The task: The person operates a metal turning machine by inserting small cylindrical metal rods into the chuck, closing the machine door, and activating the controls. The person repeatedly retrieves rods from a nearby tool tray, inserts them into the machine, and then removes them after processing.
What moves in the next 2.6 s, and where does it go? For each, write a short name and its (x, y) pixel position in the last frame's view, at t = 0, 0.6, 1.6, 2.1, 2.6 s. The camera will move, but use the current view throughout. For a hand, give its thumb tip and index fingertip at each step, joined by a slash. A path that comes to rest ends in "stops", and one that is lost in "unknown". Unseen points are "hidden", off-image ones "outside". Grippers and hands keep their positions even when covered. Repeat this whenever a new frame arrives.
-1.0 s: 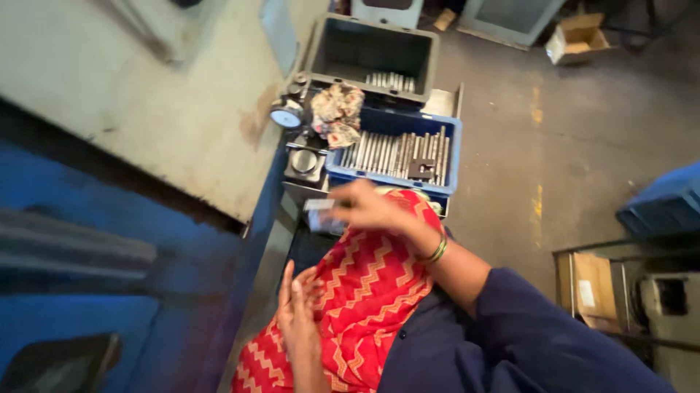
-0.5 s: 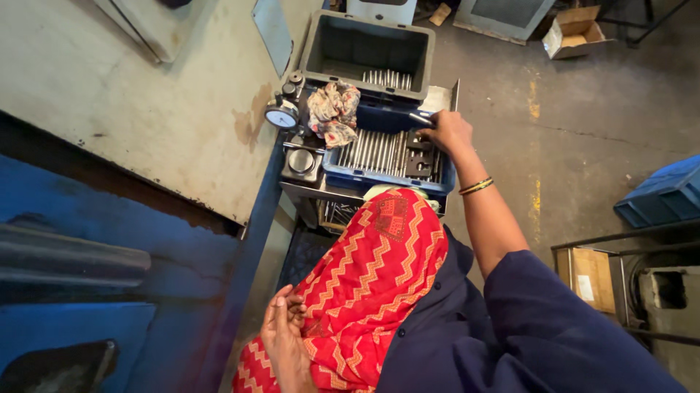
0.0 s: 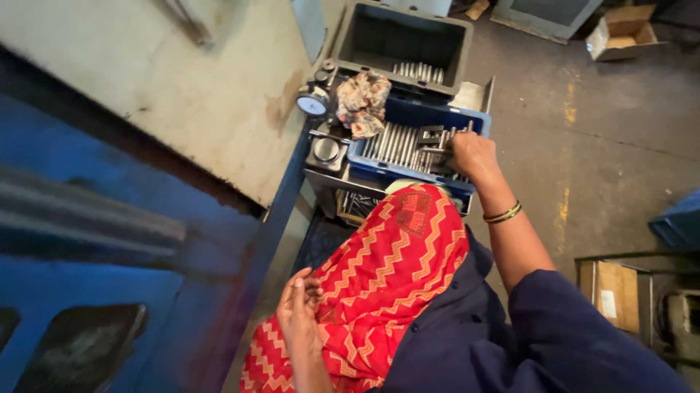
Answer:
small cylindrical metal rod: (435, 151) (362, 200) (303, 265) (306, 279) (311, 277)
dark metal snap gauge: (443, 165) (371, 199) (294, 265) (295, 273) (305, 274)
left hand: (300, 280)/(307, 271) (345, 252)/(332, 230) (295, 266)/(298, 246) (296, 263)/(308, 269) (286, 262)/(305, 262)
right hand: (452, 160)/(457, 151) (377, 212)/(371, 195) (318, 266)/(308, 257) (317, 283)/(315, 276) (320, 281)/(321, 270)

